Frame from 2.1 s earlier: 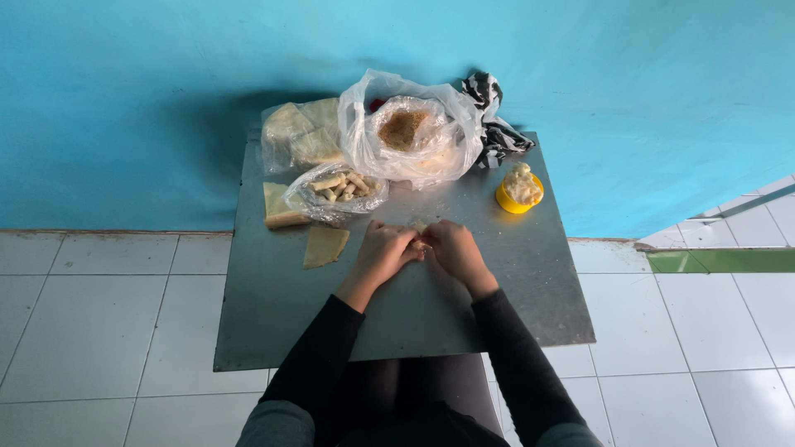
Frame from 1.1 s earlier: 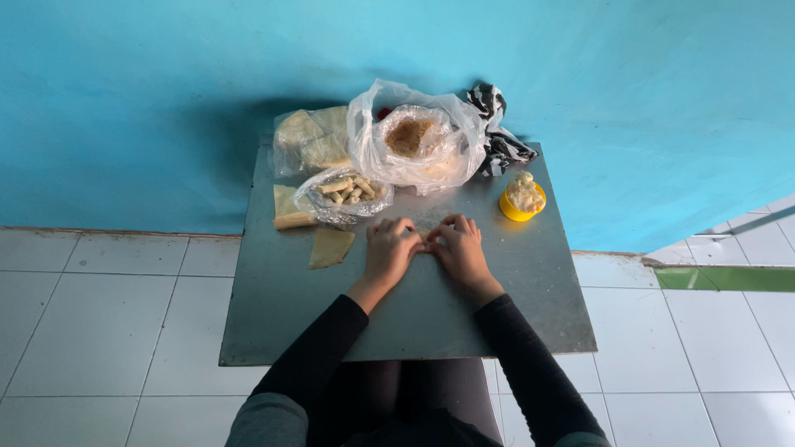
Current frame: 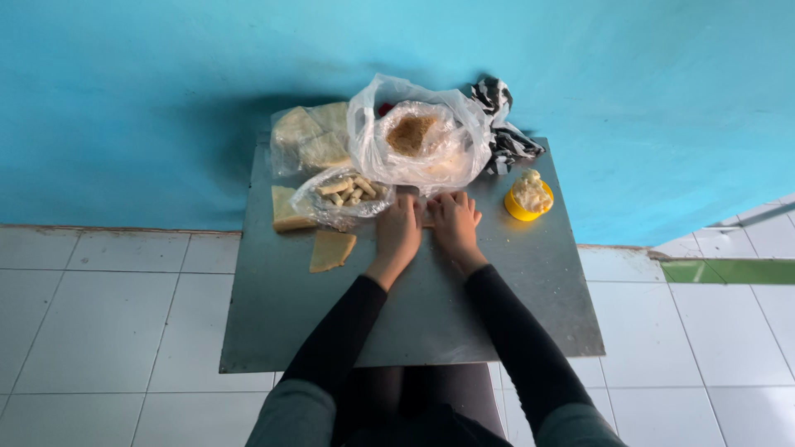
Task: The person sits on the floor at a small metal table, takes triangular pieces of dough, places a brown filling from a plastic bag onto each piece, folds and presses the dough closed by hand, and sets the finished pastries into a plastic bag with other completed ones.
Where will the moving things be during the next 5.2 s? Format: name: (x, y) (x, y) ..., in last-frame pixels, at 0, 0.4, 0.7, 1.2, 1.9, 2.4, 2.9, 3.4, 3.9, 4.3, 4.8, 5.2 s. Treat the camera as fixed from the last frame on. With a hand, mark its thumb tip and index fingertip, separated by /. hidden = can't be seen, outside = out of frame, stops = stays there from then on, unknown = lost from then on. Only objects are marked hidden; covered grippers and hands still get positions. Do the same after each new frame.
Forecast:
thin dough wrapper: (426, 216) (387, 199) hidden hidden hidden hidden hidden hidden hidden hidden hidden hidden
thin dough wrapper: hidden hidden hidden (333, 240) (366, 229) (514, 231) (477, 230) (430, 239) (434, 243) (432, 246) (426, 250) (424, 252)
left hand: (425, 206)/(415, 204) (322, 259)/(308, 252) (325, 269)/(313, 261) (332, 263)/(313, 252) (320, 252)/(317, 234) (300, 253)/(295, 239) (324, 257)/(309, 240) (406, 258)/(405, 241) (415, 259)/(415, 256) stops
right hand: (429, 206)/(432, 202) (394, 202)/(395, 198) (334, 241)/(331, 228) (342, 249)/(340, 246) (391, 214)/(374, 213) (514, 244)/(519, 245) (481, 217)/(480, 213) (426, 261)/(422, 251) (531, 218)/(531, 196) (521, 224)/(528, 206) (446, 252)/(429, 226) (440, 254)/(422, 228)

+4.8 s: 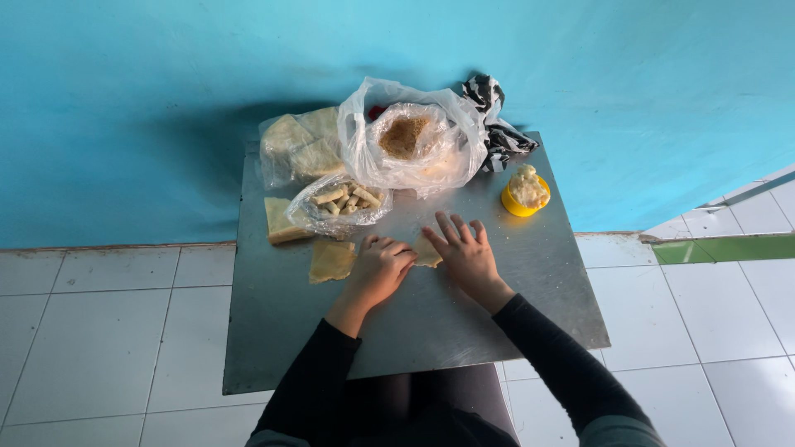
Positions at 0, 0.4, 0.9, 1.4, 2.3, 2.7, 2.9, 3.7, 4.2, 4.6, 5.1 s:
clear plastic spoon: hidden hidden hidden (409, 135) (424, 141) (455, 188) (455, 235) (462, 249) hidden hidden hidden
left hand: (411, 263)/(414, 257) (413, 262)/(414, 258) (412, 264)/(415, 258) (417, 261)/(404, 258) (421, 254)/(415, 253) (413, 252)/(406, 242) (412, 252)/(405, 242) (412, 248)/(407, 240) (423, 254)/(421, 246) (428, 262)/(426, 257) (421, 262)/(424, 258)
right hand: (446, 253)/(427, 228) (439, 256)/(420, 230) (466, 202)/(455, 182) (409, 140)/(411, 133) (448, 135)/(436, 136) (496, 192)/(482, 190) (490, 232)/(474, 230) (495, 252)/(486, 251) (440, 185)/(449, 149) (454, 252)/(457, 246) (445, 252)/(451, 238)

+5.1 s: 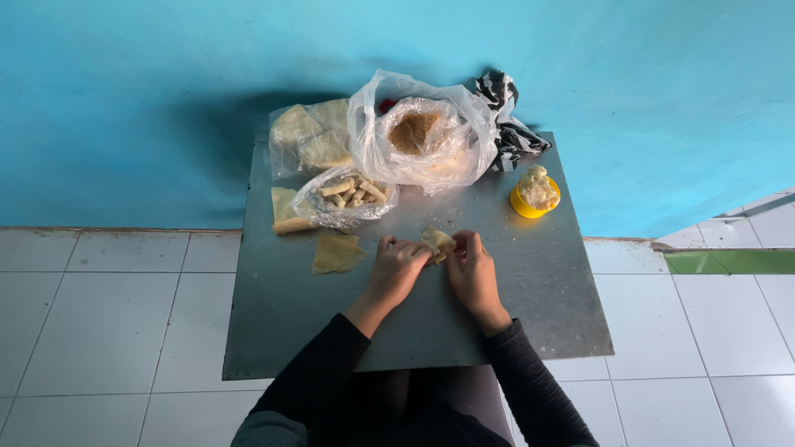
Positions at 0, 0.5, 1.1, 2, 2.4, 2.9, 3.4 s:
thin dough wrapper: (437, 245) (433, 242) (432, 247) (431, 237) (432, 232) (426, 225) hidden
left hand: (425, 259)/(428, 255) (423, 253)/(426, 252) (427, 246)/(424, 245) (426, 234)/(419, 232) (424, 229)/(415, 227) (389, 252)/(381, 248) (340, 267)/(328, 260)
right hand: (450, 250)/(457, 236) (439, 258)/(435, 247) (437, 241)/(435, 239) (436, 235)/(443, 228) (438, 227)/(442, 220) (428, 228)/(433, 215) (345, 244)/(344, 224)

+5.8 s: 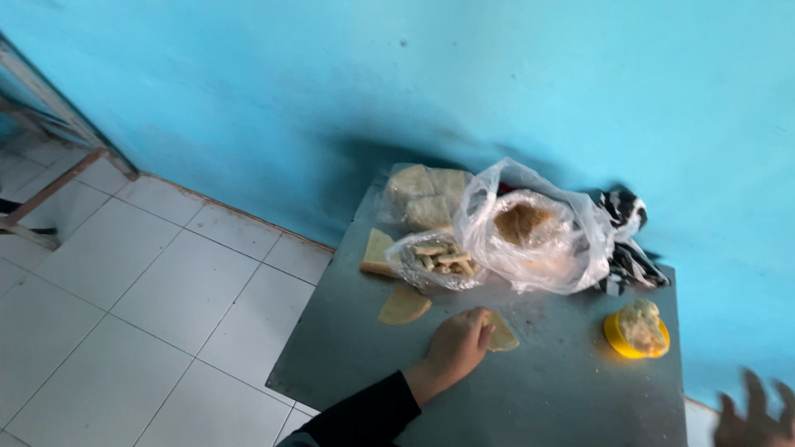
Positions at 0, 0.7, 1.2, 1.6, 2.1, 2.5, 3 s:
left hand: (493, 328)/(488, 317) (481, 326)/(476, 320) (477, 325)/(472, 313) stops
right hand: (717, 368)/(750, 355) (624, 354)/(642, 329) (620, 353)/(633, 344) (621, 356)/(634, 343) (505, 343)/(490, 315) (513, 347)/(494, 310) (515, 344)/(502, 313)

